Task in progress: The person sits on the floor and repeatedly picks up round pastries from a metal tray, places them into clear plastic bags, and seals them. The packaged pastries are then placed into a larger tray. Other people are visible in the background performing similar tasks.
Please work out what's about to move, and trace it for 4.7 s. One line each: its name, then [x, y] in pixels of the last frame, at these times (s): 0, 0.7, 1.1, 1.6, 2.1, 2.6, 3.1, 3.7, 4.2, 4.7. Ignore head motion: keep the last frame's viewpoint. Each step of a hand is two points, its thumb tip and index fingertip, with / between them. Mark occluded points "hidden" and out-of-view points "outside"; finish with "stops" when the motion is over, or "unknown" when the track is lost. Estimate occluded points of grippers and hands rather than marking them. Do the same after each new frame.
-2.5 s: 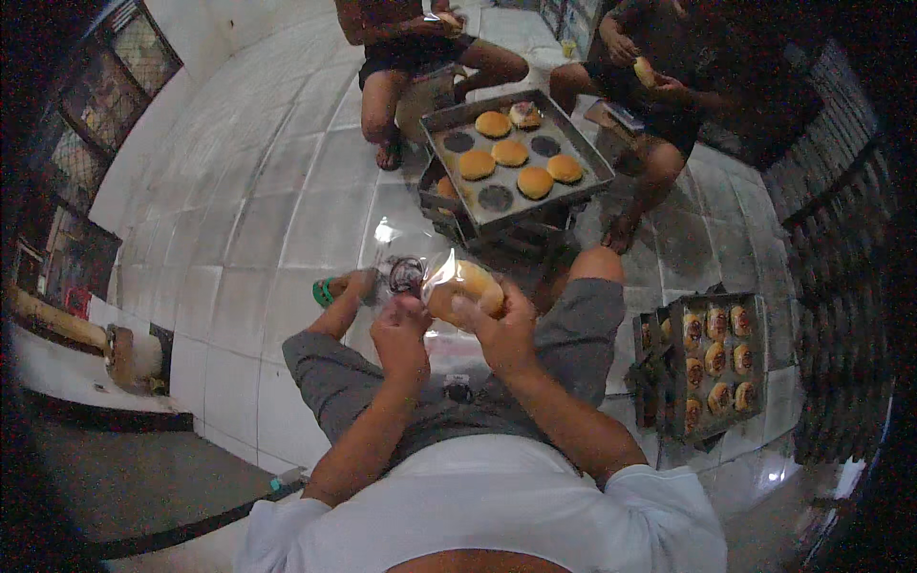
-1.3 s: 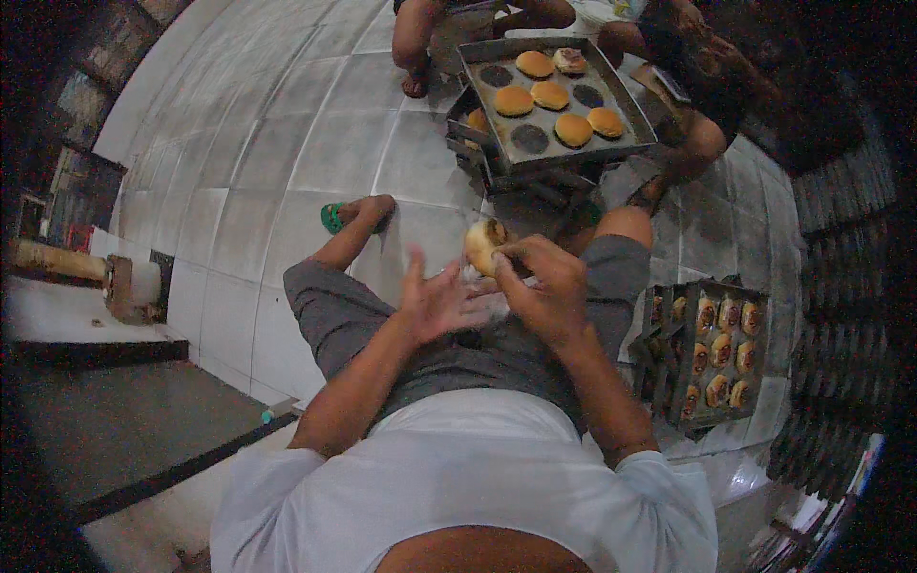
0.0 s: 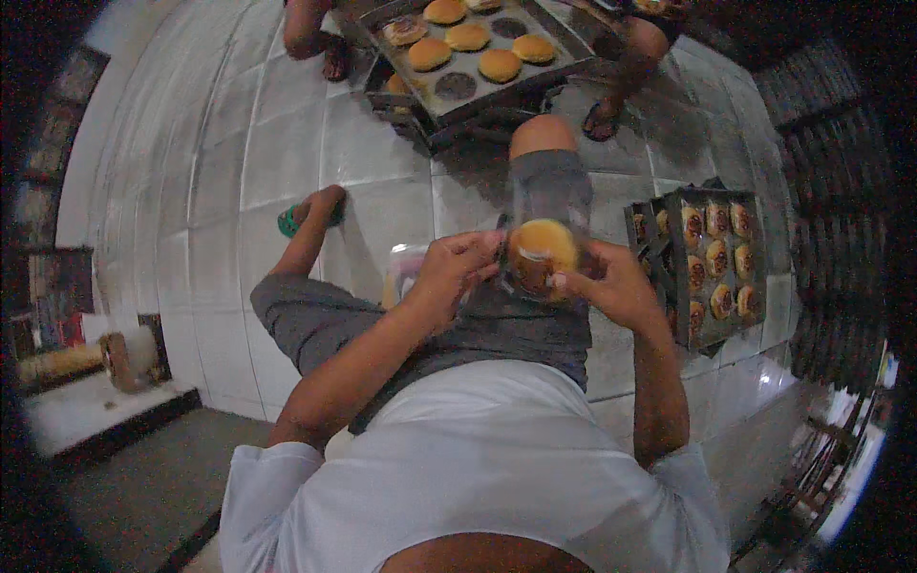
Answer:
round golden pastry: [542, 255] [535, 213] [537, 272] [454, 276] [446, 92] stops
clear printed plastic bag: [542, 252] [536, 216] [534, 272] [444, 272] [446, 92] stops
round golden pastry: [533, 49] [533, 49] [533, 49] [533, 49] [533, 49] [533, 49] [507, 28] [452, 87] [388, 199] [355, 273]
clear printed plastic bag: hidden hidden hidden hidden hidden [386, 220] [405, 204] [362, 189] [356, 180] [361, 244]
left hand: [488, 238]/[494, 233] [491, 189]/[490, 197] [497, 296]/[491, 293] [418, 290]/[417, 288] [415, 299]/[414, 288] [410, 230]/[418, 234] [383, 211]/[386, 217] [349, 188]/[370, 204] [371, 205]/[368, 191] [336, 271]/[376, 243]
right hand: [561, 275]/[573, 244] [603, 221]/[602, 229] [583, 280]/[594, 272] [455, 302]/[451, 266] [421, 160]/[419, 132] [431, 211]/[438, 214] [479, 47]/[499, 37] [486, 61]/[462, 70] [416, 193]/[425, 169] [387, 258]/[395, 232]

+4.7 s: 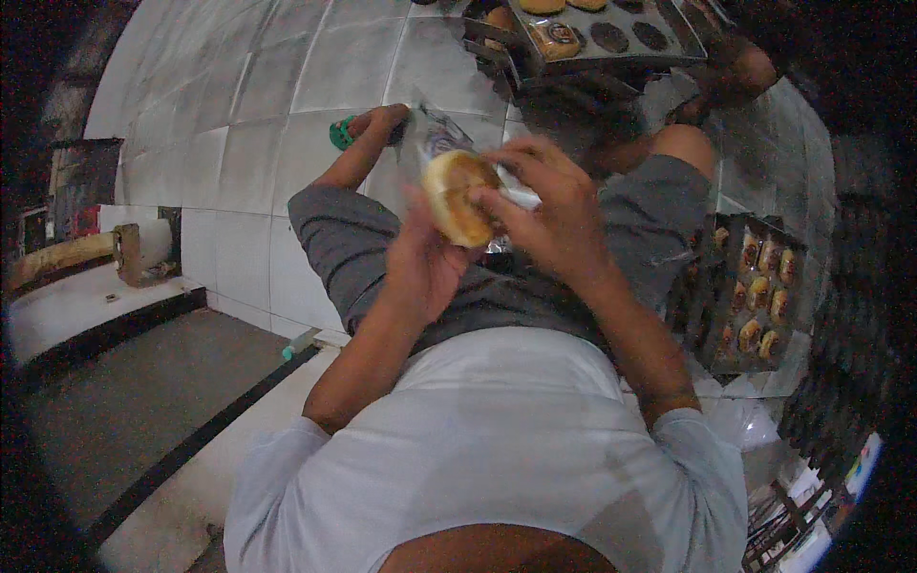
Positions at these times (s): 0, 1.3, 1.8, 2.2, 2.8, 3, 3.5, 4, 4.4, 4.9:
round golden pastry: [460, 196] [538, 160] [616, 219] [648, 265] [609, 254] [621, 215] [605, 255] [572, 147] [606, 31] [606, 31]
clear printed plastic bag: [451, 165] [529, 178] [595, 230] [635, 260] [606, 236] [619, 206] [603, 254] [572, 147] [606, 31] [606, 31]
left hand: [416, 189]/[464, 169] [463, 123]/[550, 127] [595, 184]/[600, 192] [600, 214]/[591, 205] [598, 191]/[591, 200] [600, 151]/[591, 160] [573, 259]/[563, 254] [475, 219]/[473, 223] [485, 233]/[481, 228] [527, 282]/[517, 272]
right hand: [481, 189]/[495, 162] [554, 379]/[551, 342] [644, 255]/[647, 217] [656, 269]/[691, 223] [667, 228]/[662, 234] [694, 214]/[689, 224] [659, 272]/[665, 266] [585, 154]/[595, 117] [623, 48]/[631, 41] [523, 185]/[524, 170]

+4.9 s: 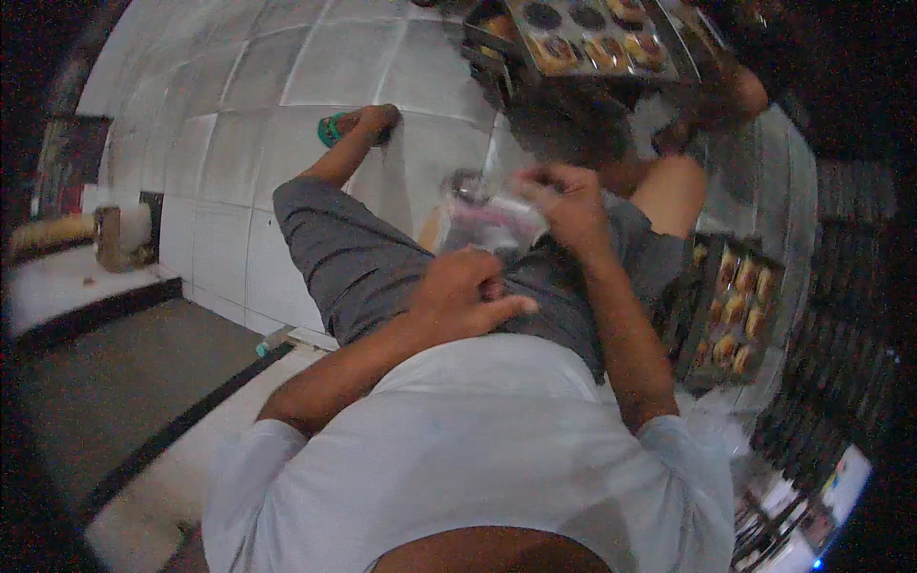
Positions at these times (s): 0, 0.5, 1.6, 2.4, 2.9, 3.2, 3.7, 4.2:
round golden pastry: [553, 52] [553, 52] [553, 52] [687, 103] [735, 324] stops
clear printed plastic bag: [553, 52] [553, 52] [553, 52] [686, 99] [735, 324] stops
round golden pastry: [603, 53] [603, 53] [603, 53] [695, 220] [737, 367] [736, 375] stops
clear printed plastic bag: [603, 53] [603, 53] [603, 53] [694, 217] [737, 367] [736, 375] stops
square metal baking tray: [590, 29] [590, 29] [579, 6] [725, 156] [758, 334] [747, 331] stops
clear printed plastic bag: [480, 205] [392, 156] [436, 149] [388, 179] [382, 184] [384, 186] [402, 173] [418, 162]
left hand: [509, 290]/[499, 280] [392, 146]/[396, 157] [438, 164]/[434, 167] [384, 177]/[390, 171] [376, 174]/[382, 173] [370, 178]/[378, 178] [396, 175]/[396, 171] [417, 174]/[417, 176]
right hand: [511, 196]/[512, 182] [500, 158]/[510, 172] [573, 62]/[566, 75] [701, 335]/[694, 316] [712, 310]/[707, 305] [704, 300]/[691, 299] [607, 272]/[594, 268] [614, 57]/[619, 57]

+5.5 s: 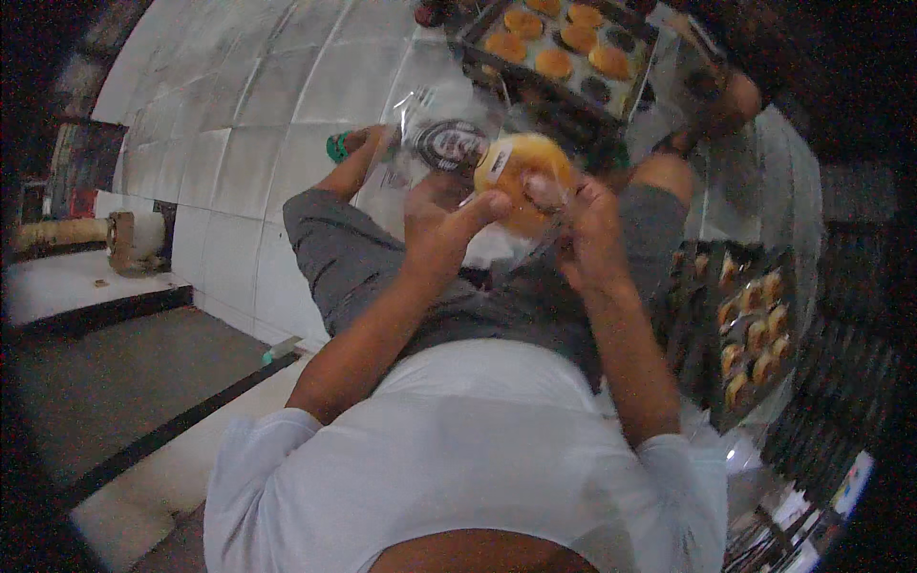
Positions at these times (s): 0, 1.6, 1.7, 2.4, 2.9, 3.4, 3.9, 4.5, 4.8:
clear printed plastic bag: [461, 155] [527, 214] [524, 212] [618, 255] [589, 248] [586, 251] [568, 293] [627, 85] [594, 84]
round golden pastry: [524, 180] [530, 204] [527, 202] [620, 261] [588, 264] [585, 262] [568, 292] [626, 82] [594, 84]
left hand: [502, 188]/[485, 167] [460, 175]/[551, 184] [465, 171]/[551, 180] [542, 214]/[573, 214] [584, 200]/[577, 204] [587, 189]/[579, 200] [536, 288]/[527, 286] [468, 251]/[471, 233] [462, 260]/[466, 242]
right hand: [530, 187]/[534, 168] [468, 308]/[476, 294] [466, 309]/[476, 293] [624, 290]/[638, 251] [640, 219]/[632, 224] [656, 224]/[644, 231] [609, 324]/[610, 327] [629, 110]/[646, 72] [494, 199]/[498, 173]

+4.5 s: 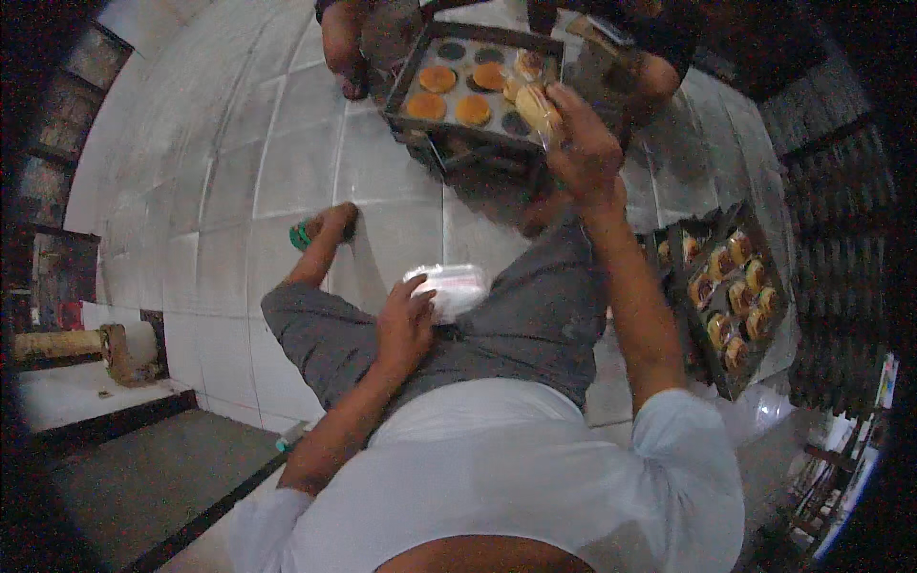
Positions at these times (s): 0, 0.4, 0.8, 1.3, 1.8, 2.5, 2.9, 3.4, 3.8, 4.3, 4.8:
clear printed plastic bag: [540, 115] [514, 121] stops
round golden pastry: [539, 112] [514, 121] stops
round golden pastry: [473, 110] [473, 110] [473, 110] [473, 110] [479, 109] [451, 221] [451, 255] [473, 268] [448, 246] [457, 228] [431, 250]
clear printed plastic bag: hidden hidden [438, 297] [359, 240] [416, 208] [382, 222] [383, 239] [364, 229] [376, 233] [375, 229] [409, 226]
left hand: [434, 311]/[433, 294] [431, 320]/[430, 303] [449, 341]/[441, 340] [363, 231]/[366, 239] [399, 212]/[407, 221] [361, 220]/[386, 226] [361, 227]/[387, 224] [349, 225]/[373, 243] [386, 229]/[402, 230] [383, 238]/[408, 236] [384, 259]/[394, 237]
right hand: [542, 142]/[547, 102] [443, 260]/[442, 235] [451, 318]/[456, 300] [455, 137]/[461, 145] [474, 107]/[480, 108] [446, 248]/[464, 220] [466, 255]/[468, 236] [444, 302]/[472, 249] [459, 233]/[464, 213] [460, 250]/[470, 230] [440, 289]/[432, 255]

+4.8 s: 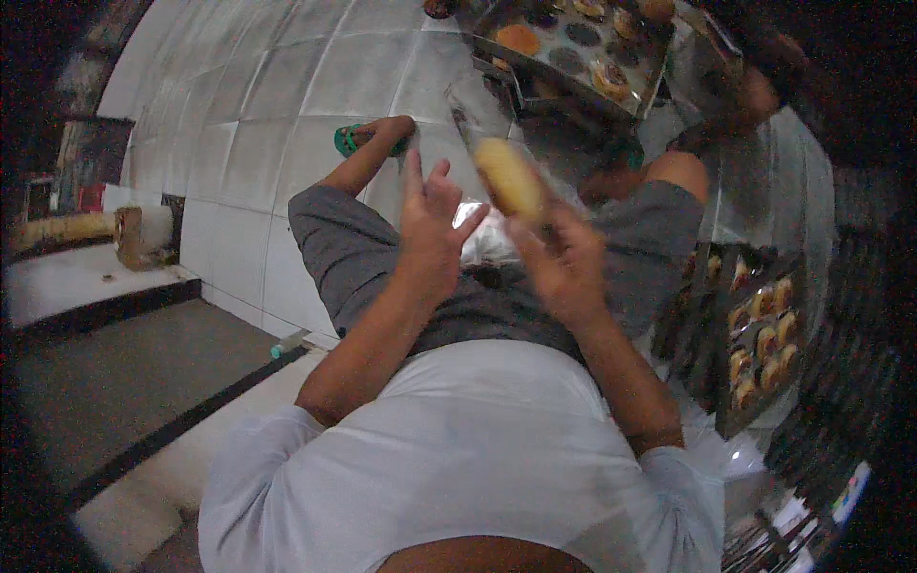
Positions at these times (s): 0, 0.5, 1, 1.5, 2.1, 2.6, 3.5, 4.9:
round golden pastry: [510, 180] [509, 209] [524, 190] [520, 186] [669, 285] [620, 274] [614, 275] hidden
clear printed plastic bag: [490, 146] [502, 220] [505, 209] [517, 207] [661, 262] [626, 253] [611, 275] hidden
left hand: [448, 176]/[462, 156] [496, 268]/[488, 248] [477, 165]/[542, 173] [499, 174]/[545, 157] [562, 222]/[610, 240] [607, 206]/[603, 212] [566, 274]/[557, 269] [500, 283]/[489, 276]
right hand: [509, 228]/[507, 186] [525, 207]/[526, 195] [563, 231]/[574, 212] [485, 309]/[495, 297] [628, 304]/[652, 263] [670, 243]/[662, 248] [635, 304]/[637, 302] [500, 247]/[506, 232]

